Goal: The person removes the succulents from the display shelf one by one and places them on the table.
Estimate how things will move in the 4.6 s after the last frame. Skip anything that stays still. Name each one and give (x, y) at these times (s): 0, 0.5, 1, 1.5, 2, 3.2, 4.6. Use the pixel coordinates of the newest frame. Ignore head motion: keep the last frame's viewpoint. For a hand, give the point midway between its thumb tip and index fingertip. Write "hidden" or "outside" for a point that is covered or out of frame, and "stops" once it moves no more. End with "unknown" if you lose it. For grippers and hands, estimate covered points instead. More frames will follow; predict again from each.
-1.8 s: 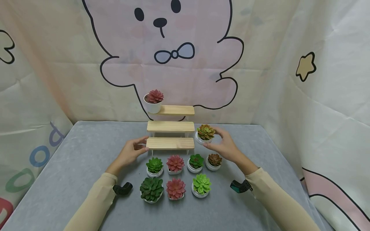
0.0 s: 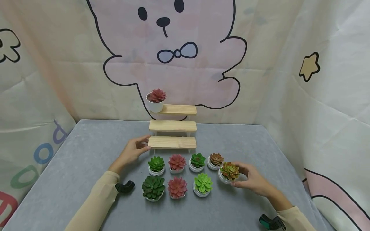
yellow-green succulent in white pot: (229, 173) (225, 180) stops
right hand: (232, 174) (228, 183) (228, 183) (229, 183) (237, 171) (203, 126) (168, 101)

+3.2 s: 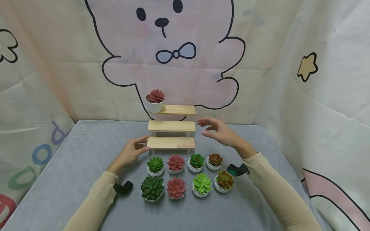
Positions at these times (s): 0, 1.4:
right hand: (202, 127) (166, 101)

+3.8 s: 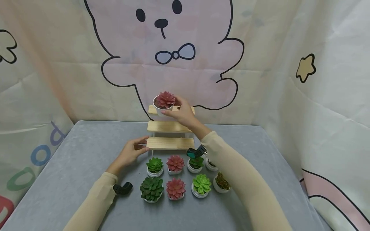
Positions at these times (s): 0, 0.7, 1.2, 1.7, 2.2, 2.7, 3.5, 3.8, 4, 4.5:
dark red succulent in round white pot: (164, 103) (176, 110) (186, 116) (197, 124) (207, 132) (219, 140) (232, 147) (234, 150) (235, 151) (234, 157)
right hand: (166, 104) (179, 111) (188, 118) (199, 125) (209, 132) (222, 141) (235, 149) (236, 152) (237, 154) (237, 158)

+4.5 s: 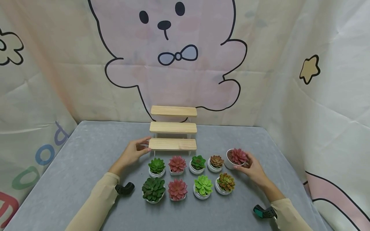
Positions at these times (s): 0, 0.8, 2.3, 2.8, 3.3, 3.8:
left hand: (153, 143) (153, 143) (153, 143) (149, 140) (146, 134) (144, 129)
right hand: (240, 160) (240, 162) (254, 147) (250, 137) (240, 129) (230, 122)

